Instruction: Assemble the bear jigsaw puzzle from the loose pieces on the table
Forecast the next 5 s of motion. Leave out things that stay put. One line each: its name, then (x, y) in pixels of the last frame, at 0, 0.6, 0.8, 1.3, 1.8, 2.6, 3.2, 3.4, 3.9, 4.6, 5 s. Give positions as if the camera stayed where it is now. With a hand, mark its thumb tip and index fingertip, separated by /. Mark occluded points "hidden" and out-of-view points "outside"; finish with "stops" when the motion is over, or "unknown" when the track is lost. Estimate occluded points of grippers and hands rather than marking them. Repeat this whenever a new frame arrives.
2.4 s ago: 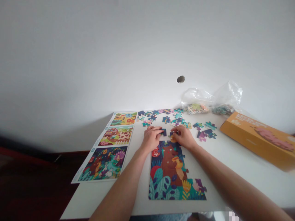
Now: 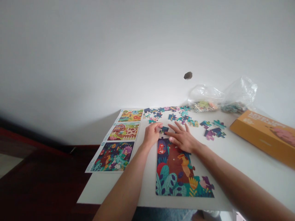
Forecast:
dark blue puzzle piece with teal patch: (165, 130) (174, 122) stops
pink and teal puzzle piece: (153, 121) (155, 122) (158, 126) (166, 127) stops
dark teal patterned puzzle piece: hidden hidden hidden hidden hidden hidden (190, 122) (189, 122) (174, 126) (173, 130) (173, 134)
left hand: (156, 129)/(163, 124) (156, 129)/(158, 124) (158, 129)/(160, 126) (158, 130)/(166, 130) (167, 136)/(171, 138) (169, 138)/(173, 134) (172, 144)/(174, 136) (171, 143)/(174, 136) (171, 131)/(171, 131) (169, 133)/(172, 126) (169, 134)/(171, 129)
right hand: (171, 138)/(166, 133) (176, 130)/(176, 124) (176, 131)/(176, 124) (190, 128)/(182, 125) (181, 133)/(180, 131) (193, 125)/(190, 119) (192, 125)/(192, 116) (192, 123)/(190, 118) (176, 133)/(179, 135) (179, 131)/(179, 133) (179, 134)/(179, 134)

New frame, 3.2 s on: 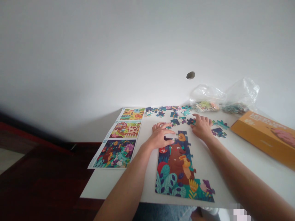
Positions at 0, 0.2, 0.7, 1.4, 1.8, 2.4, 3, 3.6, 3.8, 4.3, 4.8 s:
dark blue puzzle piece with teal patch: (175, 122) (175, 122) (175, 122) (175, 122) (175, 122) (175, 122) (175, 122) (175, 122) (170, 121) (166, 119) (166, 119)
pink and teal puzzle piece: (168, 126) (168, 126) (168, 126) (168, 126) (168, 126) (168, 126) (166, 122) (165, 121) (162, 121) (157, 120) (156, 120)
dark teal patterned puzzle piece: (191, 122) (190, 122) (175, 125) (174, 129) (174, 133) (174, 131) (189, 120) hidden hidden hidden hidden
left hand: (172, 142)/(175, 135) (172, 142)/(175, 135) (172, 130)/(172, 129) (170, 131)/(173, 125) (170, 133)/(172, 128) (169, 131)/(172, 127) (168, 130)/(170, 128) (172, 131)/(175, 127) (170, 131)/(172, 126) (170, 135)/(172, 128) (171, 135)/(171, 128)
right hand: (193, 124)/(193, 115) (193, 123)/(191, 117) (178, 132)/(180, 134) (180, 130)/(180, 132) (180, 133)/(180, 133) (185, 129)/(181, 128) (193, 122)/(192, 125) (180, 128)/(177, 122) (182, 128)/(179, 122) (182, 130)/(179, 122) (182, 132)/(178, 123)

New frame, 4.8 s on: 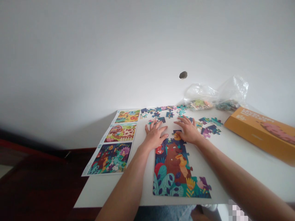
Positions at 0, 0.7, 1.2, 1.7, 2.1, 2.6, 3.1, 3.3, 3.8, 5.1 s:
navy edge puzzle piece: (213, 129) (213, 129) (213, 129) (209, 127) (205, 126) (171, 132) (169, 133) stops
left hand: (167, 135)/(167, 128) (166, 134)/(167, 128) (166, 134)/(167, 128) (162, 132)/(166, 128) (162, 132)/(166, 128) (167, 130)/(167, 131) (165, 132)/(164, 128) (167, 134)/(168, 129) (169, 136)/(172, 135) (152, 129)/(160, 124)
right hand: (178, 131)/(174, 123) (176, 132)/(173, 125) (185, 129)/(194, 121) (206, 127)/(212, 122) (204, 121)/(208, 125) (174, 129)/(175, 133) (174, 131)/(172, 128) (174, 132)/(172, 129) (178, 131)/(173, 129) (178, 134)/(174, 133)

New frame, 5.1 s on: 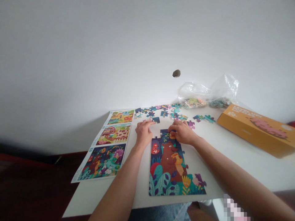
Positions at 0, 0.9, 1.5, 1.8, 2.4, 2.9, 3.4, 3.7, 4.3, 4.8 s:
dark blue puzzle piece with teal patch: (156, 120) (156, 120) (156, 120) (156, 120) (156, 123) (155, 125) (156, 130) (155, 133) (154, 129) (154, 128)
left hand: (147, 130)/(155, 123) (151, 129)/(153, 124) (151, 129)/(147, 118) (153, 130)/(155, 123) (149, 133)/(159, 127) (147, 133)/(158, 127) (148, 133)/(158, 130) (147, 132)/(157, 130) (155, 130)/(156, 125) (151, 128)/(151, 125)
right hand: (173, 133)/(169, 132) (173, 132)/(169, 132) (174, 132)/(170, 133) (173, 132)/(169, 133) (173, 132)/(169, 133) (173, 132)/(168, 131) (173, 132)/(168, 132) (173, 132)/(168, 132) (170, 136)/(168, 132) (173, 127)/(173, 120)

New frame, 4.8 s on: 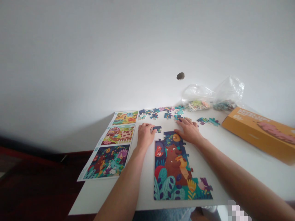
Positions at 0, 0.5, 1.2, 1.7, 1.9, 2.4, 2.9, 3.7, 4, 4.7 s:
green and navy puzzle piece: (202, 120) (202, 120) (202, 120) (202, 120) (202, 120) (198, 120) (194, 120) (202, 124) stops
left hand: (155, 130)/(155, 127) (150, 130)/(157, 124) (161, 133)/(163, 134) (161, 133)/(164, 130) (161, 133)/(164, 130) (161, 133)/(164, 131) (162, 137)/(165, 132) (160, 131)/(161, 127) (161, 132)/(162, 128) (152, 128)/(150, 123)
right hand: (176, 129)/(176, 122) (171, 135)/(168, 128) (175, 131)/(181, 125) (174, 129)/(177, 124) (177, 127)/(179, 124) (188, 123)/(188, 118) (192, 121)/(196, 114) (180, 124)/(180, 123) (175, 127)/(173, 124) (177, 126)/(176, 123)

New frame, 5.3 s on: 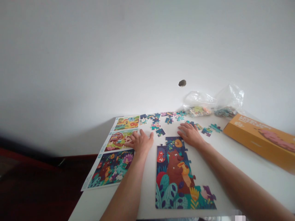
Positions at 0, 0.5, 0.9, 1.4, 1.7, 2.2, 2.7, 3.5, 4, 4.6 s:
indigo corner puzzle piece: (143, 117) (143, 117) (143, 116) (157, 129) (162, 139) (162, 140) stops
left hand: (151, 133)/(142, 132) (143, 118)/(143, 116) (144, 119)/(143, 117) (154, 127)/(154, 125) (160, 135)/(161, 135) (160, 135)/(164, 135) (160, 138)/(164, 139) (163, 143)/(166, 138) (163, 137)/(166, 137) (164, 143)/(167, 142)
right hand: (179, 132)/(178, 129) (178, 132)/(177, 128) (178, 132)/(177, 127) (173, 144)/(171, 136) stops

